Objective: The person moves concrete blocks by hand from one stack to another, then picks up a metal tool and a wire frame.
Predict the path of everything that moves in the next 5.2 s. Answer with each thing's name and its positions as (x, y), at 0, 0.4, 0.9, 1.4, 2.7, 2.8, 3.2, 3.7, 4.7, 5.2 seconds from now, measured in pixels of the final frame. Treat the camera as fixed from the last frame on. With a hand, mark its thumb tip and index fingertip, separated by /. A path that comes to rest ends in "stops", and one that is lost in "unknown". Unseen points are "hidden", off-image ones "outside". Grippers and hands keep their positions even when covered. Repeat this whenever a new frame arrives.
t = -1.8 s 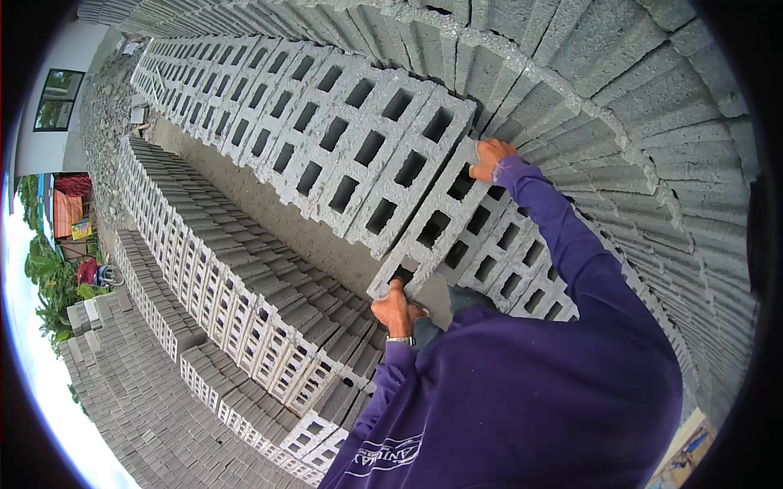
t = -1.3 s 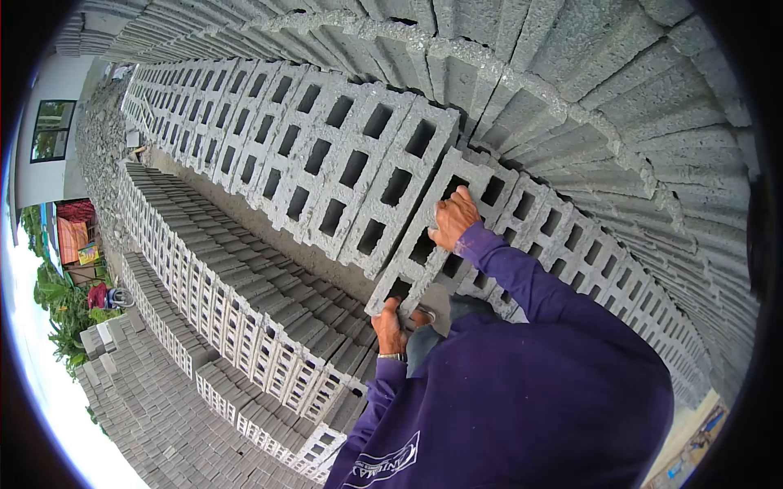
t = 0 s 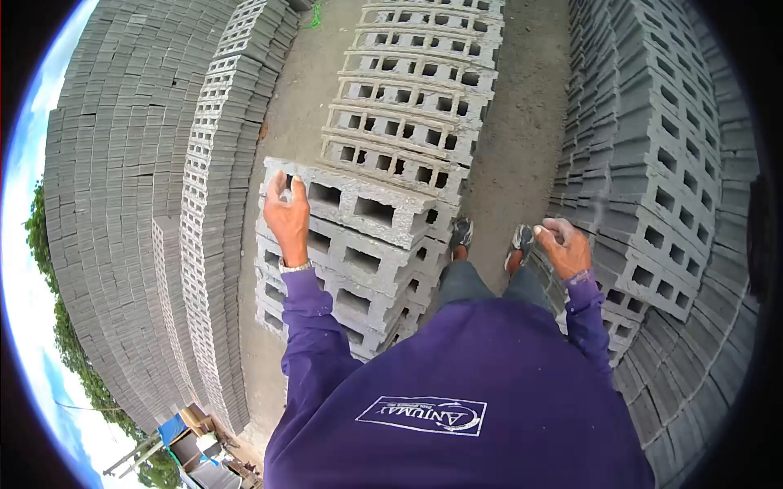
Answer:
grey hollow concrete block: (328, 196) (326, 194) (387, 209) (582, 308) (633, 317) (636, 317) (643, 321) stops
grey hollow concrete block: (321, 242) (321, 242) (321, 242) (321, 242) (321, 242) (321, 242) (321, 242) (321, 242) (375, 278) (571, 348)
left hand: (297, 178)/(280, 172) (285, 180)/(278, 178) (291, 179)/(264, 186) (539, 273)/(520, 277) (610, 314)/(601, 317) (612, 313)/(603, 317) (614, 315)/(594, 296) (280, 226)/(251, 219) (286, 257)/(262, 254) (529, 321)/(509, 317)
right hand: (540, 229)/(549, 222) (385, 237)/(421, 227) (456, 239)/(470, 248) (622, 335)/(622, 341) (647, 327)/(651, 331) (650, 326)/(654, 330) (659, 326)/(665, 331) (507, 291)/(518, 279) (443, 294)/(455, 298) (601, 371)/(603, 375)

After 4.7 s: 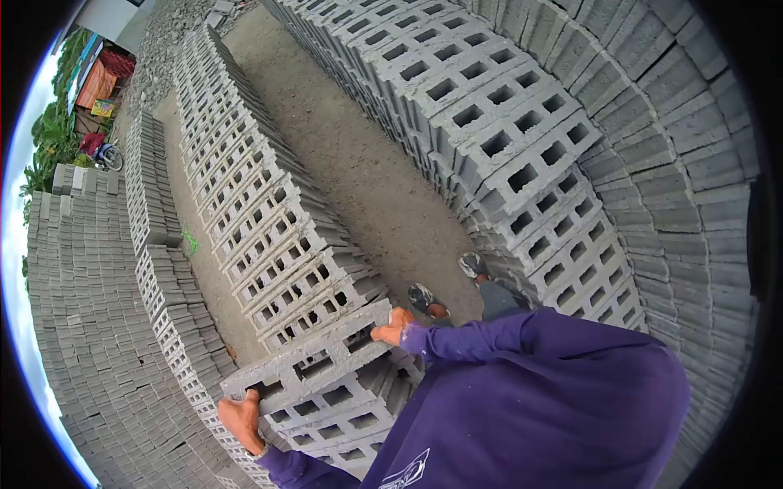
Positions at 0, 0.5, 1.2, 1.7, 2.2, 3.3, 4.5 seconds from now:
grey hollow concrete block: (313, 364) (515, 251) (557, 204) (569, 196) (574, 188) stops
grey hollow concrete block: (306, 407) (306, 407) (306, 407) (306, 407) (306, 407) (307, 405) (572, 251)
left hand: (250, 394)/(240, 404) (452, 280)/(439, 295) (522, 235)/(518, 242) (537, 233)/(533, 238) (545, 215)/(539, 236) (277, 410)/(276, 413) (521, 286)/(511, 306)
right hand: (372, 333)/(393, 327) (569, 226)/(579, 225) (566, 196)/(578, 183) (576, 188)/(585, 184) (582, 180)/(591, 172) (356, 399)/(373, 369) (611, 220)/(616, 214)

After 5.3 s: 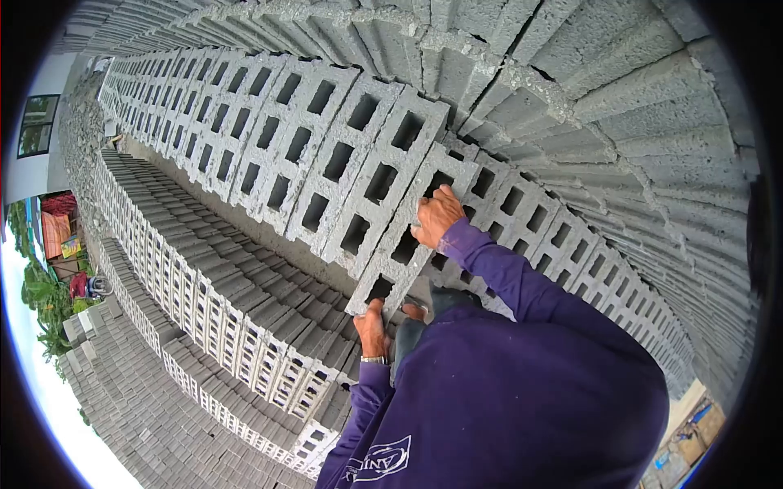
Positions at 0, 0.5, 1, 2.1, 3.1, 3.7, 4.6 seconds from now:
grey hollow concrete block: (409, 242) (425, 212) stops
grey hollow concrete block: (308, 445) (308, 445) (308, 445) (308, 448) (451, 271) (447, 273) (469, 241)
left hand: (378, 298)/(381, 305) (390, 267)/(394, 288) (338, 329)/(340, 313) (295, 467)/(297, 472) (411, 323)/(412, 338) (418, 318)/(422, 316) (430, 303)/(432, 303)
right hand: (416, 230)/(427, 211) (435, 192)/(450, 174) (415, 204)/(437, 181) (325, 435)/(339, 401) (492, 206)/(501, 189) (458, 259)/(472, 236) (476, 222)/(496, 202)

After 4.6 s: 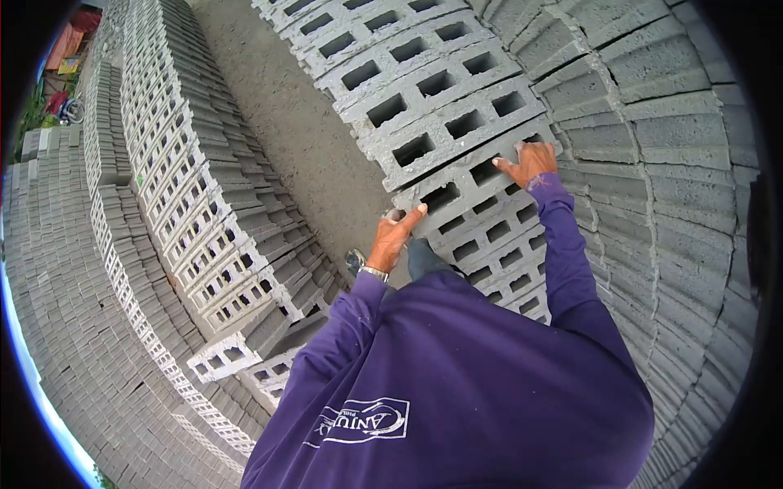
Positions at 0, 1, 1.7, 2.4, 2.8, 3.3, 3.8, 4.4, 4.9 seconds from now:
grey hollow concrete block: (217, 362) (217, 361) (285, 349) (480, 231) (480, 234) (510, 211) (512, 211) (504, 220) (504, 220)
left hand: (418, 214)/(414, 221) (206, 370)/(208, 374) (236, 376)/(232, 377) (418, 265)/(415, 281) (435, 267)/(434, 270) (453, 246)/(442, 256) (458, 246)/(444, 254) (361, 359)/(365, 350) (353, 403)/(358, 397)
right hand: (500, 159)/(523, 155) (243, 360)/(269, 335) (346, 319)/(368, 311) (534, 201)/(546, 192) (492, 224)/(513, 206) (530, 203)/(538, 200) (525, 202)/(539, 190) (422, 226)/(441, 195) (369, 386)/(368, 373)

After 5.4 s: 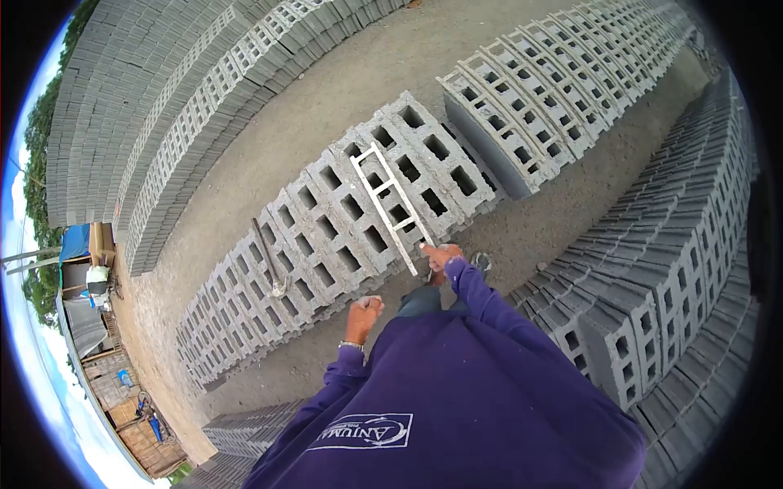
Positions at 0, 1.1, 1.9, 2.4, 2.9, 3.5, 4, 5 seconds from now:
white ladder-shaped wire frame: (393, 208) (518, 290) (524, 328) (533, 353) (535, 353) (553, 375) (544, 339) (525, 272)
long dark metal tool: (269, 259) (270, 260) (367, 153) (543, 81) (681, 289) (668, 327) (668, 327) hidden
left hand: (379, 296)/(380, 297) (292, 290)/(283, 291) (374, 174)/(363, 183) (563, 143)/(550, 128) (663, 348)/(669, 337) (550, 379)/(552, 361) (553, 327)/(533, 328) (494, 255)/(473, 259)
right hand: (422, 243)/(432, 260) (543, 337)/(543, 347) (517, 352)/(505, 364) (514, 380)/(500, 388) (517, 377)/(508, 385) (567, 406)/(549, 408) (550, 340)/(528, 329) (530, 277)/(513, 265)

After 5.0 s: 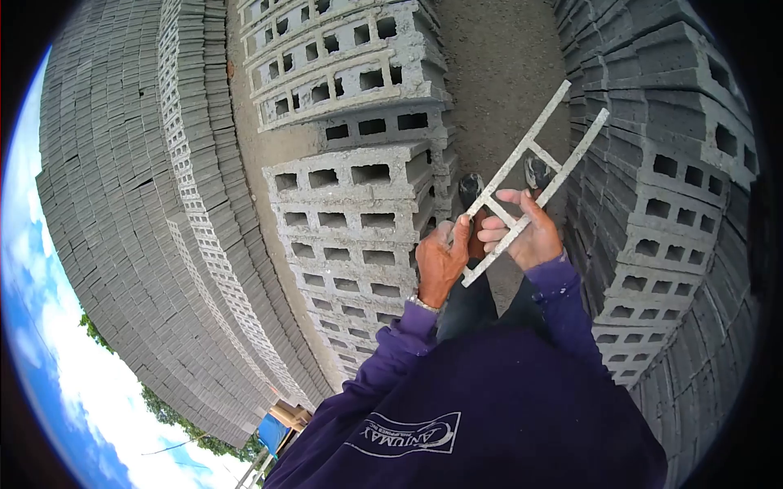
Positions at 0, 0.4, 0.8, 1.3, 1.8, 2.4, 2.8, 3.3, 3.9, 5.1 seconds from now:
white ladder-shaped wire frame: (526, 183) (516, 187) (529, 165) (512, 130) (509, 115) (511, 100) (519, 146) (519, 164) (524, 149) (506, 153)
left hand: (466, 219)/(454, 242) (453, 213)/(439, 240) (404, 179)/(382, 178) (418, 164)/(391, 183) (411, 167)/(386, 188) (403, 169)/(385, 186) (391, 207)/(376, 210) (421, 212)/(389, 225) (412, 222)/(398, 228) (413, 220)/(396, 233)
right hand: (533, 192)/(500, 199) (522, 179)/(501, 189) (520, 171)/(497, 177) (484, 137)/(478, 141) (484, 123)/(478, 125) (483, 106)/(474, 112) (492, 153)/(484, 158) (490, 173)/(487, 179) (494, 156)/(486, 162) (481, 164)/(475, 170)

